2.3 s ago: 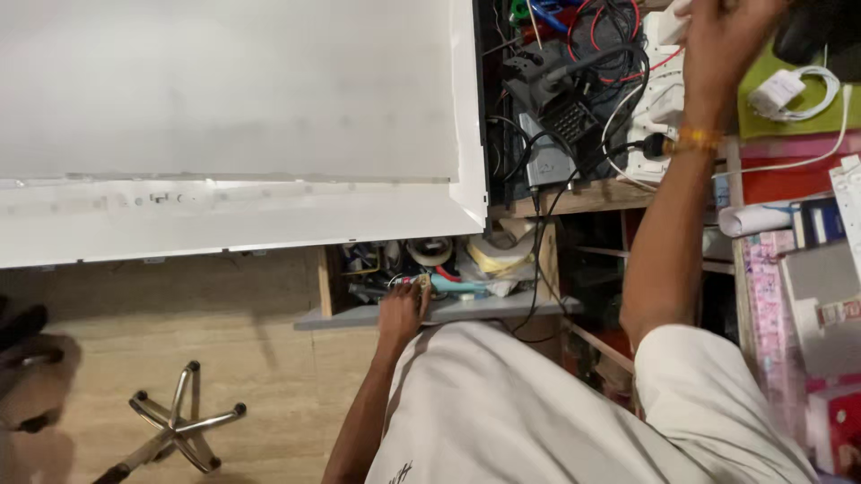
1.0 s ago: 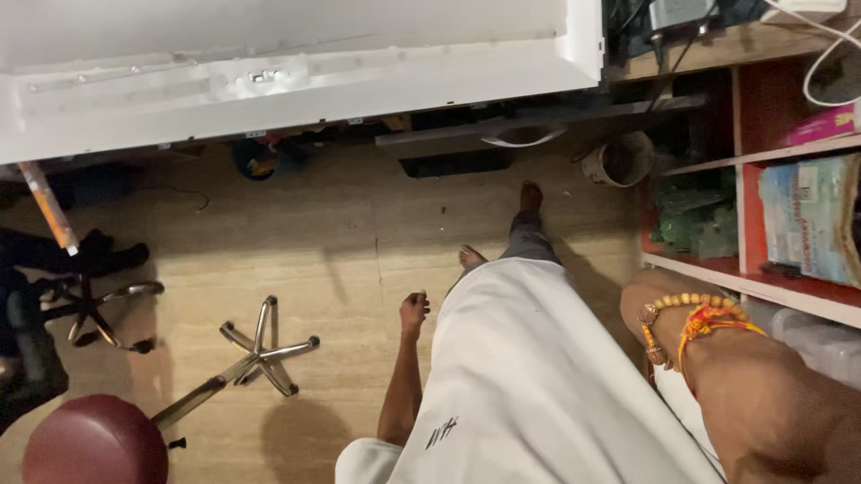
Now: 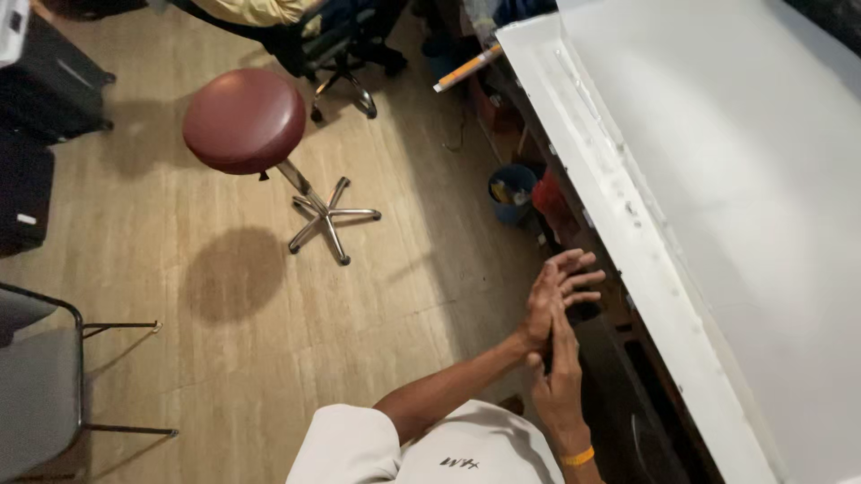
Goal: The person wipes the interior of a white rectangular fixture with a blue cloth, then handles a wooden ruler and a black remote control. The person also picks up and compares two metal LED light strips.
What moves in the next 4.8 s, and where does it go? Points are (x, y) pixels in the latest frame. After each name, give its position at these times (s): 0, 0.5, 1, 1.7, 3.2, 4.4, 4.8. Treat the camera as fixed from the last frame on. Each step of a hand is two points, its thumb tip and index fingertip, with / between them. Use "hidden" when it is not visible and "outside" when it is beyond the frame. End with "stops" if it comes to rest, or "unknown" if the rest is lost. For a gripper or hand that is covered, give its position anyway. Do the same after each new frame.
bundle of orange-backed LED strips: (471, 66) (471, 66) (471, 66) (471, 66) outside outside (522, 34)
left hand: (549, 267)/(581, 253) (660, 371)/(689, 408) (635, 314)/(675, 375) (495, 246)/(473, 253) (436, 11)/(420, 4) (425, 120)/(419, 118) (435, 183)/(437, 177)
right hand: (532, 354)/(551, 306) (605, 412)/(589, 422) (621, 355)/(617, 376) (559, 217)/(563, 224) (505, 222)/(510, 224) outside outside

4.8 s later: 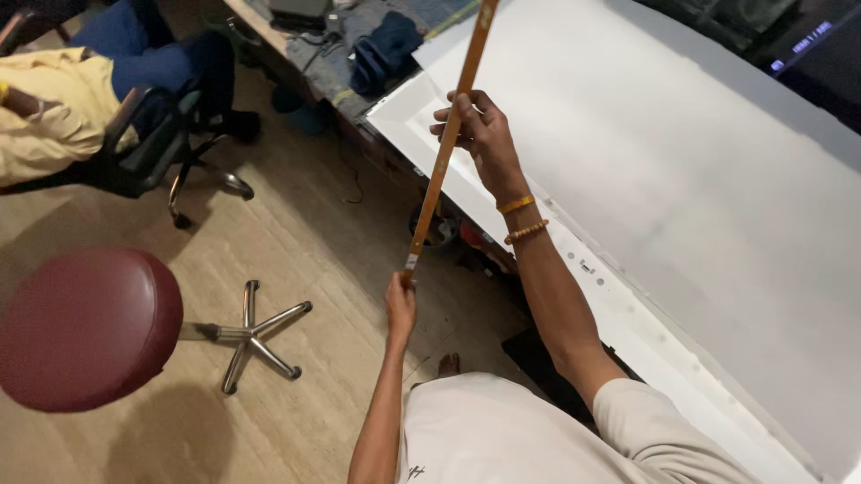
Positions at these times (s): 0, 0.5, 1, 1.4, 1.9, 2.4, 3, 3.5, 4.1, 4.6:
bundle of orange-backed LED strips: (455, 121) (581, 180) (641, 189) (682, 214) (706, 230) (733, 251) (734, 258) (728, 252) (735, 262) (732, 266)
left hand: (410, 286)/(408, 277) (368, 164)/(332, 140) (554, 140)/(551, 128) (598, 149)/(594, 135) (647, 173)/(641, 167) (650, 194)/(643, 180) (649, 205)/(640, 189) (656, 209)/(644, 201) (627, 199)/(630, 189) (625, 197)/(623, 183)
right hand: (460, 95)/(448, 96) (643, 177)/(638, 169) (716, 207)/(709, 200) (763, 258)/(779, 242) (829, 293)/(828, 284) (851, 313)/outside outside outside outside outside

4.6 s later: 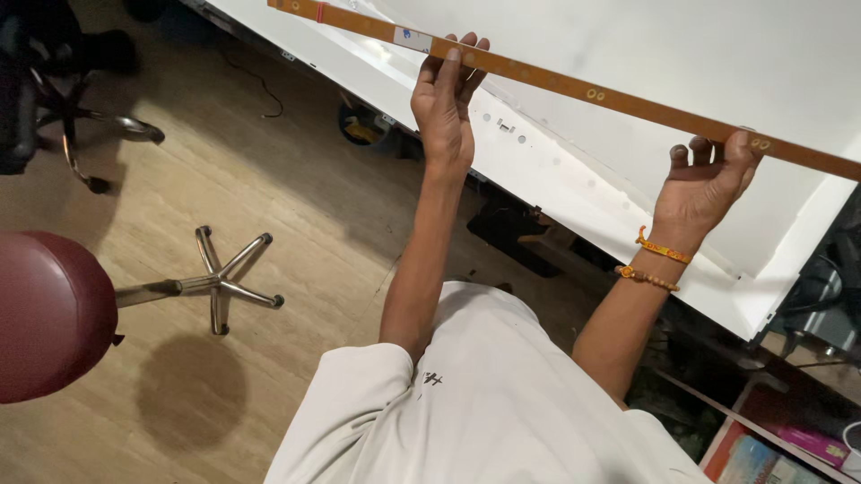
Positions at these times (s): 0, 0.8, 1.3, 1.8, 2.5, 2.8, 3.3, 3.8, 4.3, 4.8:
bundle of orange-backed LED strips: (612, 100) (621, 107) (642, 111) (668, 117) (665, 120) (651, 116) (620, 110) (620, 110) (637, 117) (612, 131)
left hand: (452, 58)/(454, 41) (459, 61)/(459, 45) (412, 60)/(419, 47) (407, 63)/(411, 57) (412, 58)/(405, 45) (405, 60)/(408, 61) (406, 61)/(401, 55) (404, 62)/(405, 55) (400, 66)/(402, 52) (397, 71)/(404, 58)
right hand: (741, 136)/(741, 138) (764, 137)/(741, 145) (776, 149)/(764, 105) (787, 158)/(778, 114) (785, 156)/(775, 129) (770, 146)/(768, 122) (766, 138)/(767, 117) (763, 145)/(777, 117) (761, 163)/(794, 123) (764, 156)/(785, 131)

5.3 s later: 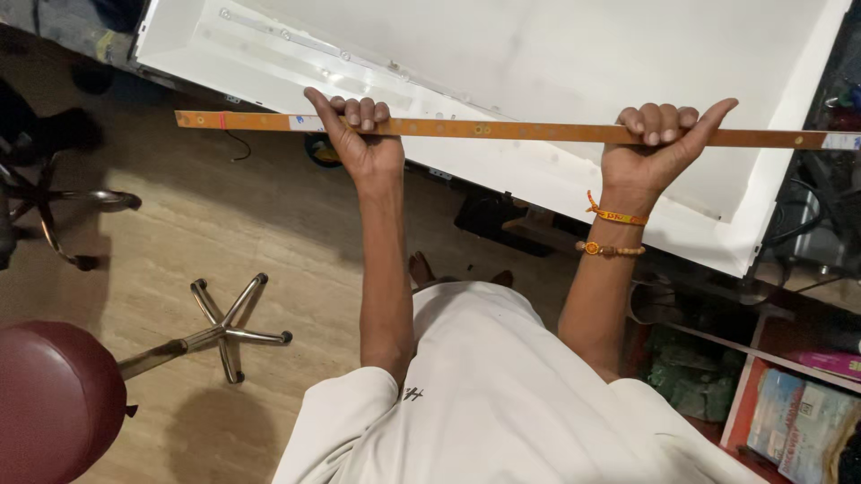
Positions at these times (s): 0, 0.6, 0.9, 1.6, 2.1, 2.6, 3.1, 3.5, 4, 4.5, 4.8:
bundle of orange-backed LED strips: (531, 132) (522, 135) (520, 135) (472, 127) (386, 123) (381, 160) (367, 170) (324, 169) (154, 66) outside outside
left hand: (307, 99)/(337, 112) (309, 102)/(338, 119) (309, 100)/(334, 121) (259, 107)/(273, 98) (172, 157)/(205, 147) (260, 244)/(297, 233) (355, 282)/(307, 247) (324, 289)/(300, 267) (249, 249)/(224, 230) (114, 149)/(94, 139) (6, 26)/outside
right hand: (739, 113)/(683, 134) (735, 108)/(692, 131) (734, 107)/(693, 128) (705, 101)/(666, 93) (570, 62)/(578, 38) (530, 63)/(537, 42) (430, 84)/(435, 66) (369, 89)/(375, 76) (219, 30)/(211, 20) outside outside

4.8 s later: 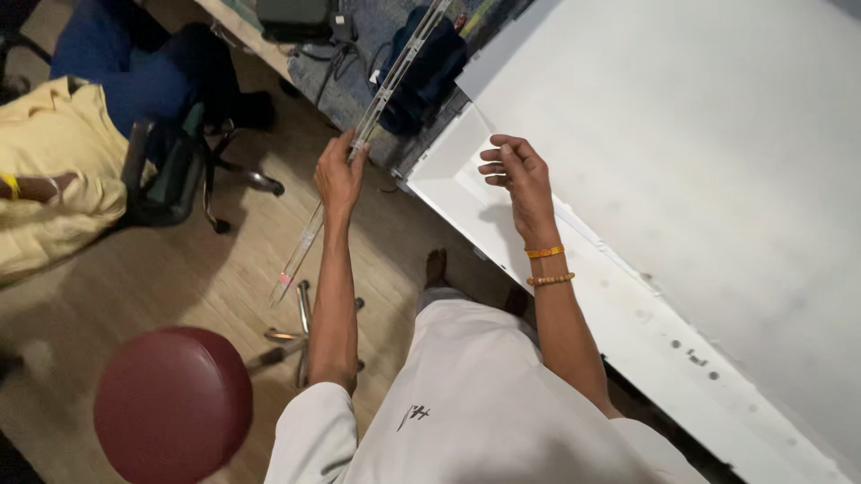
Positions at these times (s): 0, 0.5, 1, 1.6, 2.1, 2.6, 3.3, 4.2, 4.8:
bundle of orange-backed LED strips: (387, 87) (390, 3) outside (400, 3) (400, 3) (400, 3) hidden hidden hidden
left hand: (365, 146)/(353, 130) (360, 60)/(351, 47) (369, 67)/(352, 44) (480, 188)/(513, 219) (563, 328)/(575, 377) (650, 438)/(638, 472) outside outside outside
right hand: (503, 148)/(490, 144) (510, 121)/(502, 115) (519, 179)/(516, 173) (461, 241)/(497, 221) (512, 346)/(534, 346) (591, 429)/(586, 421) outside outside outside

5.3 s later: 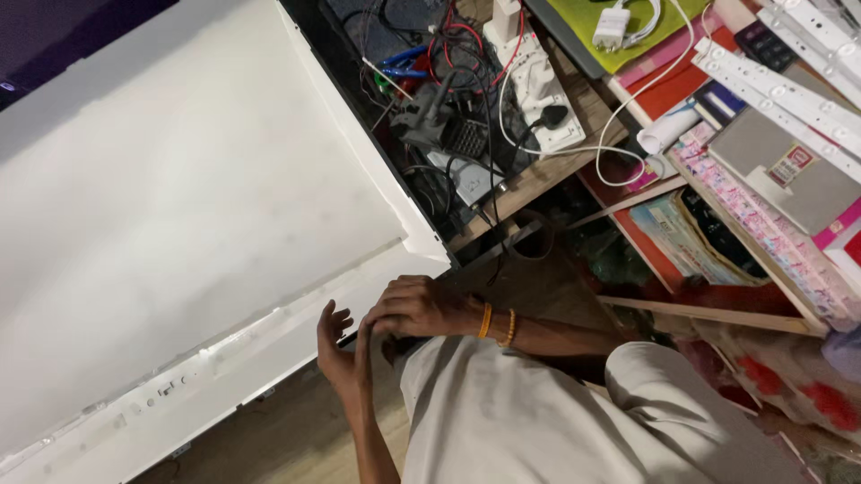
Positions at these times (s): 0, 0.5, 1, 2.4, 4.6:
left hand: (367, 317)/(331, 300) (366, 315)/(327, 303) (274, 395)/(254, 323) (332, 371)/(337, 310) (387, 413)/(387, 412)
right hand: (379, 333)/(371, 318) (389, 328)/(368, 291) (375, 427)/(328, 376) (344, 385)/(291, 335) unknown

